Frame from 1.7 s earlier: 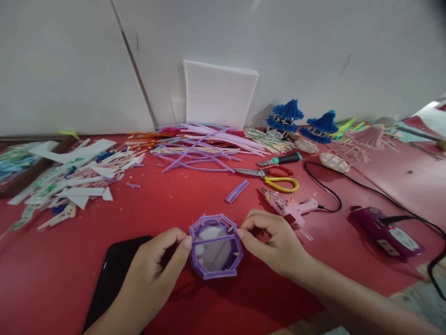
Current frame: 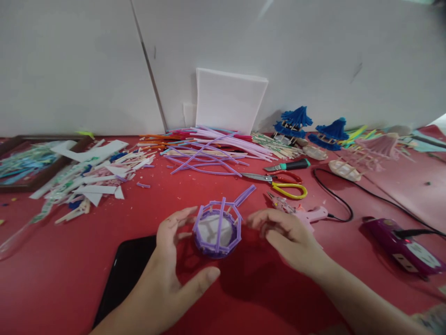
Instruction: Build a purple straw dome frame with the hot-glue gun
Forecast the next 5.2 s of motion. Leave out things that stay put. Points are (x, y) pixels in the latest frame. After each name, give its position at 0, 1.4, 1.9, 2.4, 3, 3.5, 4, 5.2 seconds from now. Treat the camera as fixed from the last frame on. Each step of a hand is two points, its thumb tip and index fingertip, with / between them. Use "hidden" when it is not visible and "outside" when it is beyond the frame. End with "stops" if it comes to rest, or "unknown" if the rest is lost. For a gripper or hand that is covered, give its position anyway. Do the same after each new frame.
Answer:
purple octagonal straw frame: (217, 230) (217, 253) (214, 257) (215, 266) (215, 257) stops
pink hot-glue gun: (300, 213) (300, 213) (298, 217) (320, 219) (317, 250) (300, 250) (296, 248) (294, 244)
left hand: (208, 259)/(191, 213) (199, 260)/(199, 219) (198, 273)/(178, 211) (221, 262)/(236, 235) (216, 255)/(225, 252) (212, 251)/(221, 253) (213, 253)/(222, 253) (219, 246)/(226, 249)
right hand: (267, 237)/(248, 229) (259, 218)/(257, 227) (320, 223)/(295, 209) (296, 218)/(290, 213) (301, 257)/(287, 243) (287, 253)/(281, 249) (287, 251)/(288, 251) (288, 248)/(291, 251)

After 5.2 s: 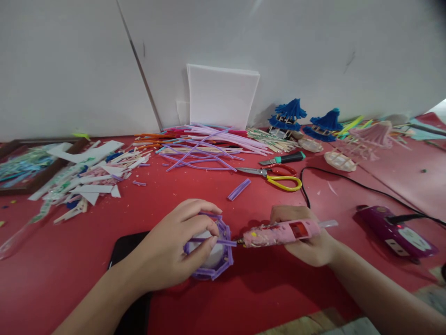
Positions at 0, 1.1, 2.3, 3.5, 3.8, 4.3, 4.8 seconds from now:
purple octagonal straw frame: (209, 248) (209, 247) (206, 248) (208, 245) (208, 245) (207, 249) (214, 233)
pink hot-glue gun: (282, 233) (291, 222) (294, 212) stops
left hand: (210, 237)/(217, 240) (208, 238)/(216, 225) (182, 232)/(177, 250) (216, 288)/(229, 269) (218, 288)/(228, 267) (194, 273)/(199, 227) (155, 219)/(177, 209)
right hand: (279, 237)/(282, 240) (290, 226)/(276, 215) (227, 241)/(240, 254) (230, 244)/(241, 258) (233, 244)/(240, 257) (235, 251)/(244, 259) (239, 227)/(247, 240)

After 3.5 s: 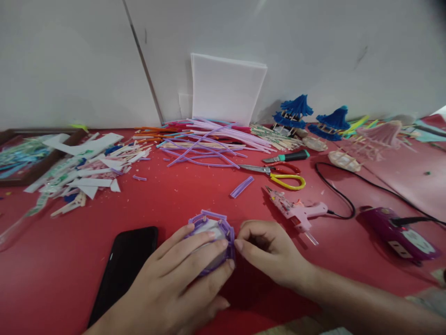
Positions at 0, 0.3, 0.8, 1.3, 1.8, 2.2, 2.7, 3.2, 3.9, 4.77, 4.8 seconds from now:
purple octagonal straw frame: (210, 243) (211, 242) (209, 247) (216, 230) (225, 239) (226, 241) (224, 243) (223, 242) (227, 254) stops
left hand: (220, 287)/(233, 269) (222, 288)/(232, 266) (197, 272)/(203, 225) (157, 215)/(179, 205) (190, 250)/(194, 237) (190, 245)/(195, 242) (154, 197)/(144, 173) (208, 208)/(209, 204) (211, 225)/(203, 239) (211, 226)/(210, 231) (211, 226)/(210, 233)
right hand: (234, 242)/(244, 257) (237, 243)/(244, 256) (239, 250)/(248, 258) (242, 225)/(250, 238) (256, 226)/(244, 225) (254, 227)/(243, 228) (257, 214)/(243, 210) (225, 201)/(219, 206) (226, 211)/(233, 219) (222, 220)/(214, 219) (221, 220)/(213, 220)

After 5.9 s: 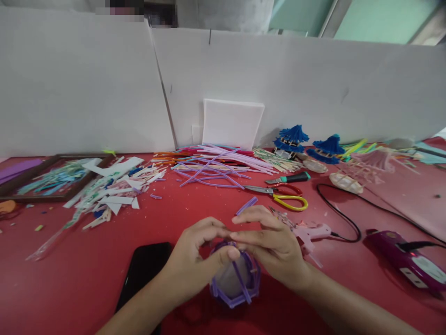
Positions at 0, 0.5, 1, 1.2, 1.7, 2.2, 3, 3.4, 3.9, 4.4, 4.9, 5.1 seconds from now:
purple octagonal straw frame: (235, 274) (233, 274) (232, 271) (232, 271) (233, 270) (227, 266) (238, 268) stops
short purple straw: hidden hidden hidden hidden hidden hidden (224, 222) (229, 246) (235, 251) (238, 256) (238, 262) (239, 261)
left hand: (237, 243)/(238, 249) (231, 229)/(222, 246) (163, 189)/(159, 195) (170, 193)/(163, 187) (221, 252)/(213, 239) (217, 241)/(218, 242) (213, 219)/(213, 228) (219, 240)/(218, 244) (214, 250)/(208, 267) (214, 254)/(205, 272) (217, 256)/(207, 273) (218, 256)/(207, 274)
right hand: (241, 241)/(228, 239) (243, 246)/(220, 227) (249, 209)/(241, 200) (248, 213)/(235, 206) (239, 210)/(233, 209) (240, 204)/(236, 207) (236, 218)/(221, 208) (241, 246)/(228, 241) (254, 248)/(251, 252) (263, 251)/(265, 261) (257, 254)/(269, 268) (256, 254)/(269, 267)

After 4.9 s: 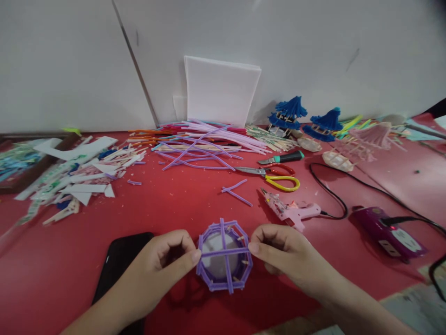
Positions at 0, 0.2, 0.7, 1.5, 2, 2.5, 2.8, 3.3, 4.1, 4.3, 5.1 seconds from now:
pink hot-glue gun: (293, 212) (293, 212) (293, 212) (293, 212) (290, 216) (313, 255) (293, 258) (289, 253) (295, 251) (313, 250) (307, 245)
right hand: (245, 244)/(256, 255) (244, 243)/(256, 253) (242, 243)/(255, 253) (298, 217)/(298, 221) (309, 219)/(291, 204) (302, 254)/(288, 238) (293, 267)/(275, 247) (283, 252)/(280, 249) (290, 256)/(285, 246) (311, 260)/(289, 238) (303, 248)/(301, 245)

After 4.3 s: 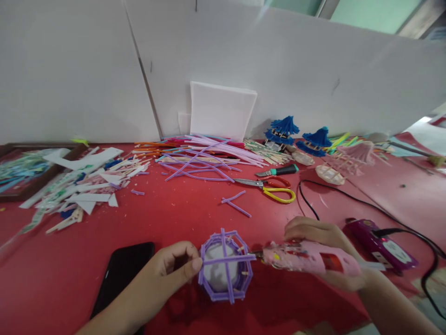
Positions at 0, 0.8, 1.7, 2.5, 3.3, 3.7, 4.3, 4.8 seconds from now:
pink hot-glue gun: (309, 259) (304, 254) (294, 242) (300, 230) stops
right hand: (308, 269)/(287, 248) (301, 258)/(299, 256) (314, 239)/(289, 228) (260, 256)/(255, 260) (258, 263)/(253, 261) (260, 257)/(255, 254) (260, 260)/(253, 259) (260, 260)/(253, 260)

